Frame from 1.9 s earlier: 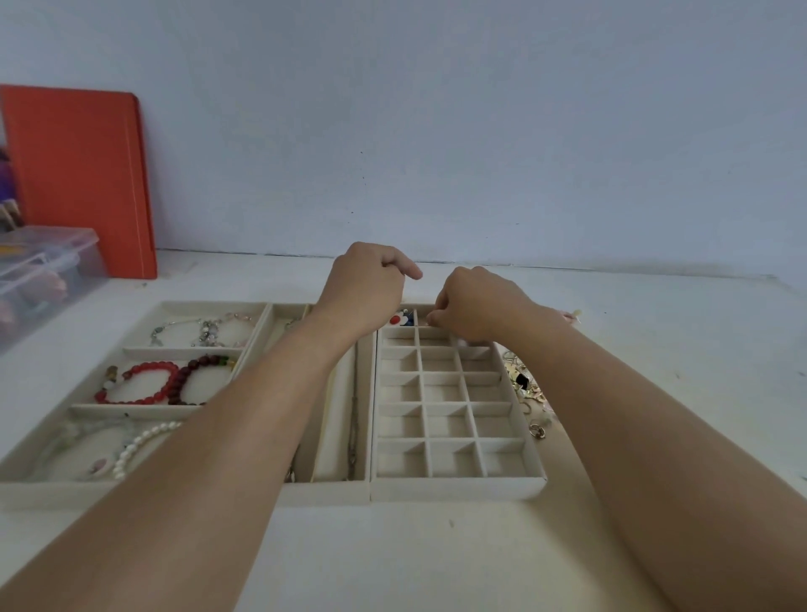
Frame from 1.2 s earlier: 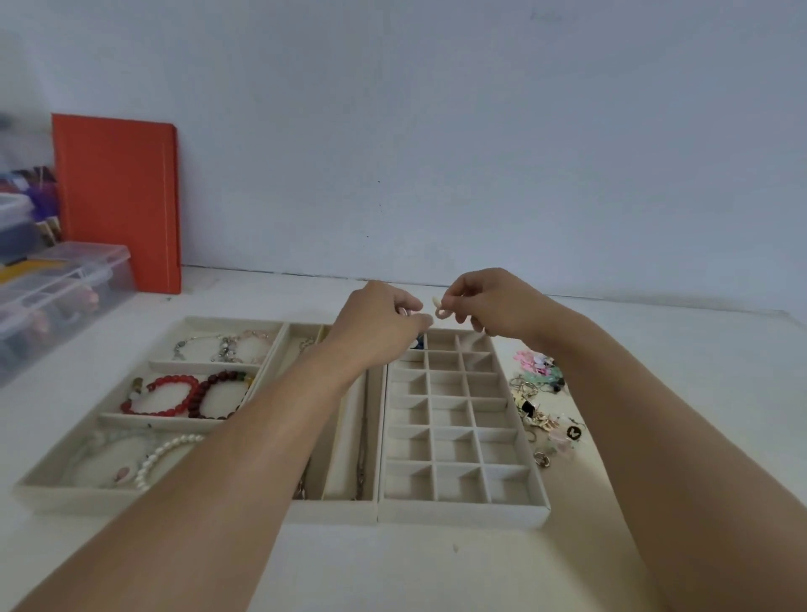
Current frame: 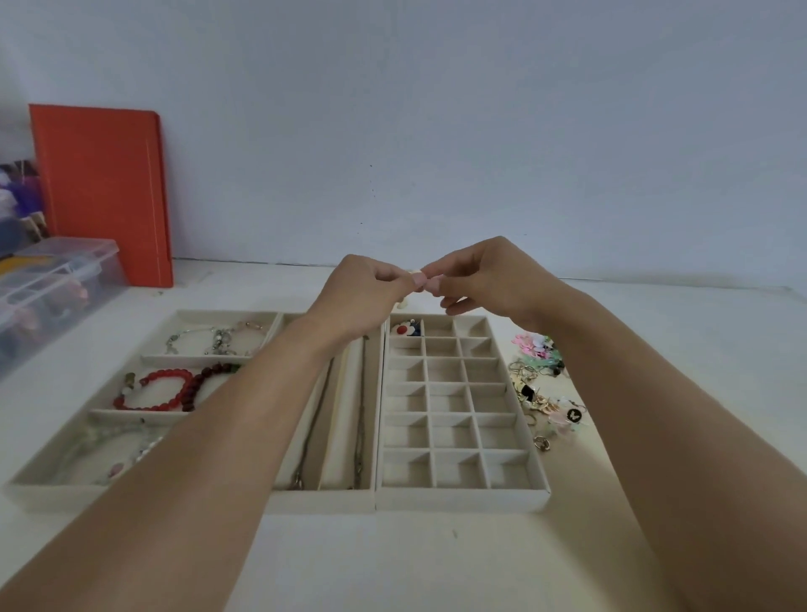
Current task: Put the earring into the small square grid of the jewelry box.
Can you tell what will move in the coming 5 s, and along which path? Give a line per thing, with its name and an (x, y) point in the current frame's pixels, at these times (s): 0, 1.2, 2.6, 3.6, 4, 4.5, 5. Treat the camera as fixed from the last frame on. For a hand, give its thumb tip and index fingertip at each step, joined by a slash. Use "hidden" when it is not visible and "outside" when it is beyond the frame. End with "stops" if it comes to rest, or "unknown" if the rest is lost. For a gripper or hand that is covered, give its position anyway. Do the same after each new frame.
pink earring: (420, 280) hidden (435, 333) stops
pink earring: (401, 303) (397, 304) (404, 302) (426, 315) (429, 327) (431, 329) (440, 330)
left hand: (421, 270)/(426, 284) (400, 273)/(413, 281) (412, 282)/(403, 284) (402, 293)/(403, 289) (407, 298)/(412, 296) stops
right hand: (428, 285)/(421, 280) (437, 330)/(428, 327) (411, 325)/(416, 305) (422, 308)/(432, 317) (428, 321)/(439, 331) (428, 332)/(438, 316) (442, 322)/(442, 314)

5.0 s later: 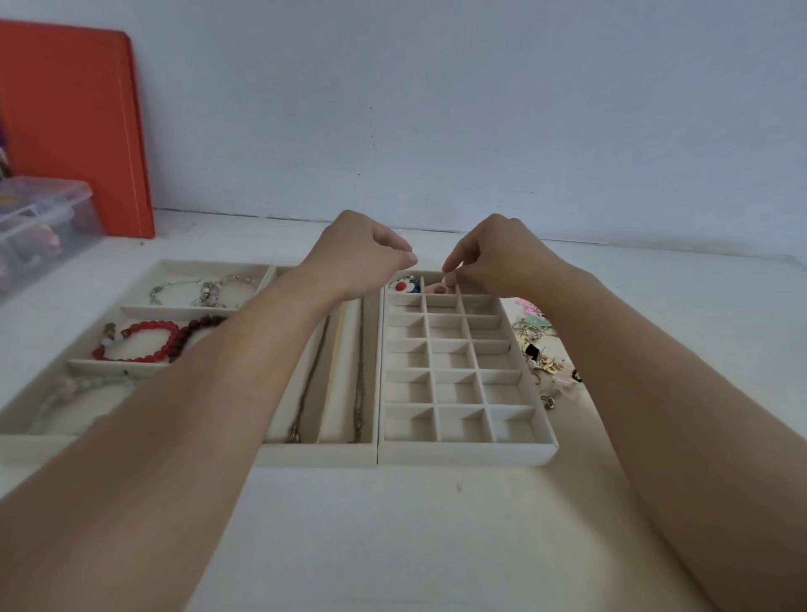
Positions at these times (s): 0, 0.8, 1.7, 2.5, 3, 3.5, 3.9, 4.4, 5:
pale green dangling earring: (536, 323) (536, 323) (536, 323) (536, 323) (537, 309) (538, 295) (539, 282) (536, 266) (515, 274)
left hand: (412, 251)/(413, 251) (418, 260)/(424, 260) (495, 298)/(492, 293) (551, 298)/(550, 281) (525, 297)/(537, 289) (529, 302)/(537, 292) (555, 290)/(548, 287) (553, 251)/(544, 260) (530, 255)/(527, 257)
right hand: (445, 279)/(445, 271) (475, 241)/(467, 246) (562, 312)/(553, 302) (577, 286)/(556, 287) (562, 325)/(557, 323) (553, 340)/(545, 336) (559, 292)/(561, 299) (584, 304)/(580, 294) (570, 281)/(554, 264)

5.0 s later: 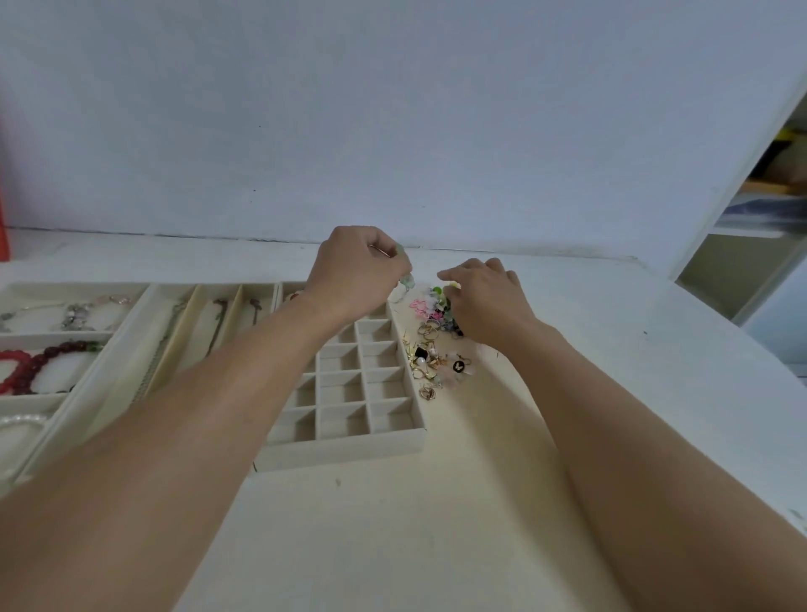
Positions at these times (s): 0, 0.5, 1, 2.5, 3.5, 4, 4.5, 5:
pale green dangling earring: (406, 280) (399, 261) (407, 269) (400, 285) hidden hidden hidden hidden
pale green dangling earring: (445, 319) (445, 319) (445, 319) (443, 275) (431, 279) (393, 286) (361, 281) (361, 292)
left hand: (406, 261)/(404, 262) (402, 264)/(402, 256) (418, 269)/(407, 267) (399, 268)/(429, 274) (427, 280)/(421, 283) (405, 274)/(402, 276) (341, 203)/(349, 204) (344, 216)/(351, 216)
right hand: (454, 284)/(441, 270) (462, 293)/(438, 288) (483, 314)/(466, 309) (461, 278)/(447, 273) (446, 281)/(433, 271) (407, 279)/(410, 281) (369, 276)/(369, 279) (364, 288)/(363, 290)

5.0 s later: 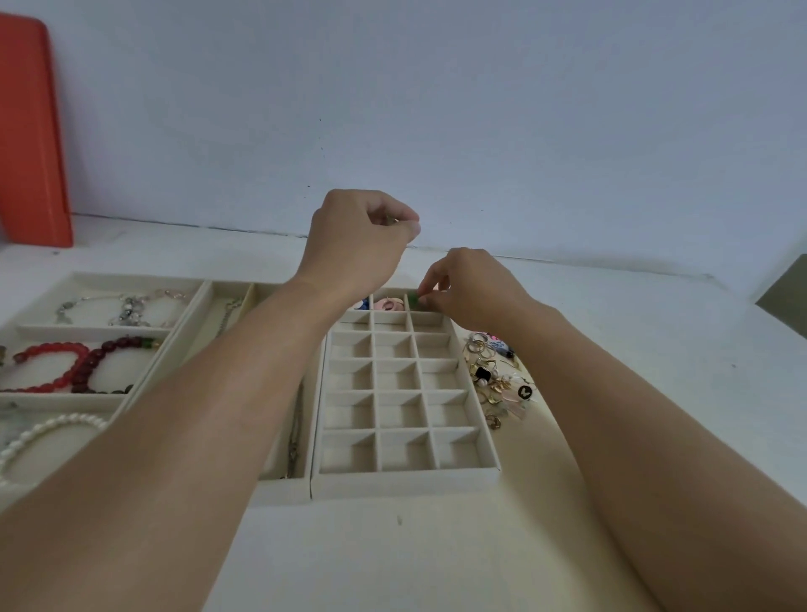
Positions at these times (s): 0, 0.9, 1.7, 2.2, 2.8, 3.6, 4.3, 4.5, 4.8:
pale green dangling earring: hidden hidden hidden (410, 252) (409, 270) (418, 298) stops
left hand: (412, 221)/(420, 221) (416, 226)/(424, 226) (417, 229)/(424, 229) (401, 218)/(422, 216) (432, 263)/(394, 194) (408, 232)/(376, 189) (410, 235)/(383, 198) (409, 236)/(385, 200) (409, 238)/(390, 209)
right hand: (419, 297)/(419, 298) (419, 302)/(418, 299) (426, 293)/(419, 294) (444, 260)/(438, 261) (419, 247)/(418, 249) (433, 290)/(431, 286) (428, 301)/(426, 305) (424, 298)/(425, 304) (417, 299)/(434, 315)

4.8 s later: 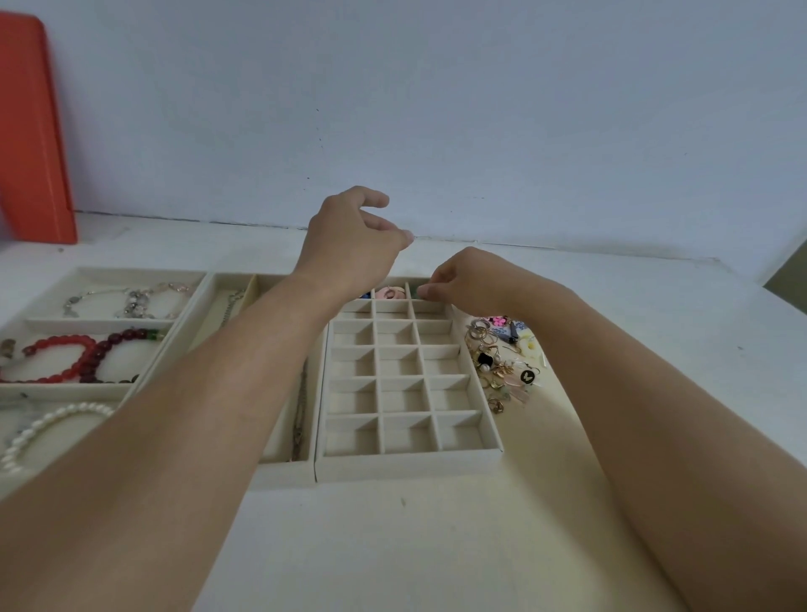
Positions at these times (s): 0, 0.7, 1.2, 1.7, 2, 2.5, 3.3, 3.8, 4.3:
blue earring with black ribbon: (505, 333) (505, 333) (505, 333) (505, 333) (505, 333) (505, 333) (505, 333) (505, 333) (518, 317)
left hand: (408, 224)/(389, 196) (411, 228)/(397, 205) (411, 229)/(398, 206) (410, 230)/(397, 207) (410, 232)/(398, 210) (408, 231)/(397, 211) (427, 252)/(415, 231) (466, 304)/(465, 287) (475, 307)/(471, 288)
right hand: (418, 287)/(436, 303) (415, 290)/(428, 300) (414, 274)/(424, 283) (412, 270)/(423, 278) (412, 290)/(424, 292) (414, 282)/(412, 284) (482, 225)/(478, 220) (508, 333)/(505, 328) (531, 300)/(519, 310)

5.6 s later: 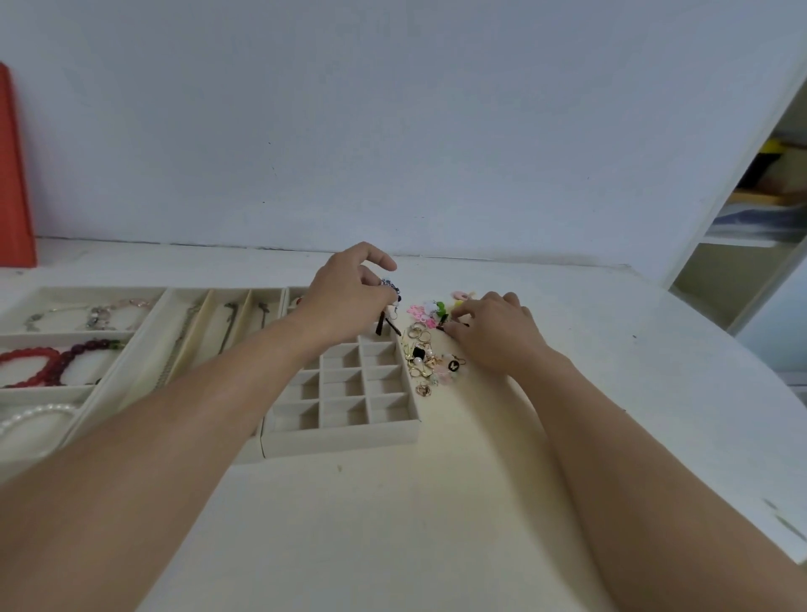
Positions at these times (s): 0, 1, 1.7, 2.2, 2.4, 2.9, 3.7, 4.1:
blue earring with black ribbon: (387, 307) (379, 321) (377, 328) (381, 327) (380, 326) (377, 322) (298, 301) (254, 296)
blue earring with black ribbon: (444, 323) (444, 323) (444, 323) (444, 323) (441, 326) (455, 297) (346, 300) (297, 287)
left hand: (391, 292)/(395, 271) (387, 292)/(409, 293) (394, 294)/(409, 295) (396, 296)/(408, 293) (396, 295)/(409, 294) (394, 289)/(406, 285) (352, 274)/(350, 276) (291, 272)/(291, 276)
right hand: (450, 317)/(450, 314) (447, 324)/(453, 325) (441, 324)/(448, 322) (441, 331)/(446, 327) (435, 327)/(446, 323) (460, 278)/(458, 290) (358, 280)/(361, 282) (300, 276)/(305, 273)

